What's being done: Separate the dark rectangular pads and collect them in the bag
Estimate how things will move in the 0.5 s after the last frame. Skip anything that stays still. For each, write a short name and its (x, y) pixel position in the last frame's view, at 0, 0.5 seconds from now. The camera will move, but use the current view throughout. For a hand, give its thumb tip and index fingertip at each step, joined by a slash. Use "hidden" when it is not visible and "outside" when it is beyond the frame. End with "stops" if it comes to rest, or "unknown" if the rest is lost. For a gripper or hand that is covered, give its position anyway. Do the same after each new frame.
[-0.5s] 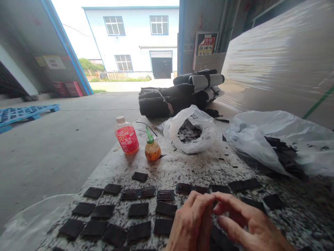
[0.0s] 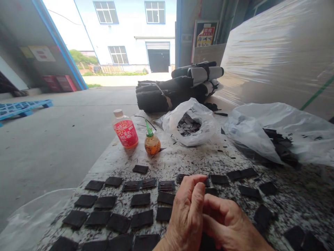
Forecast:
left hand: (199, 182)/(206, 182) (210, 191)/(211, 201)
right hand: (190, 219)/(189, 223) (210, 196)/(213, 199)

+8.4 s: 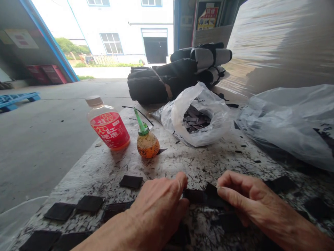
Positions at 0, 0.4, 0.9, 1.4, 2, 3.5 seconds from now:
dark rectangular pad: (212, 191) (211, 192) (194, 196) (187, 196) (185, 195) (192, 195)
left hand: (181, 201)/(183, 195) (177, 201)/(180, 201) (174, 196)/(180, 202) (162, 189)/(172, 191) (166, 219)/(181, 216) (168, 216)/(185, 197)
right hand: (215, 189)/(220, 200) (214, 189)/(218, 200) (205, 194)/(210, 206) (193, 193)/(198, 205) (191, 193)/(193, 202) (203, 189)/(193, 186)

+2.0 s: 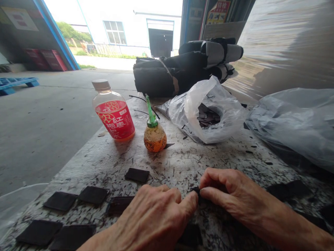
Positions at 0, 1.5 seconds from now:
left hand: (177, 216)/(191, 214) (177, 213)/(194, 194)
right hand: (202, 190)/(206, 200) (214, 187)/(203, 184)

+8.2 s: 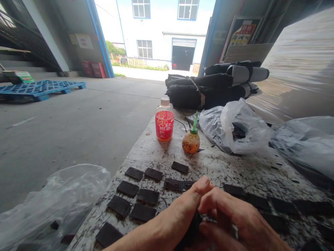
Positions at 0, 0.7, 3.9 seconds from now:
dark rectangular pad: (194, 227) (201, 219) (192, 185)
left hand: (205, 175)/(227, 216) (208, 194)/(214, 220) (163, 188)/(171, 191)
right hand: (207, 221)/(202, 220) (211, 222)/(214, 222) (203, 187)/(195, 185)

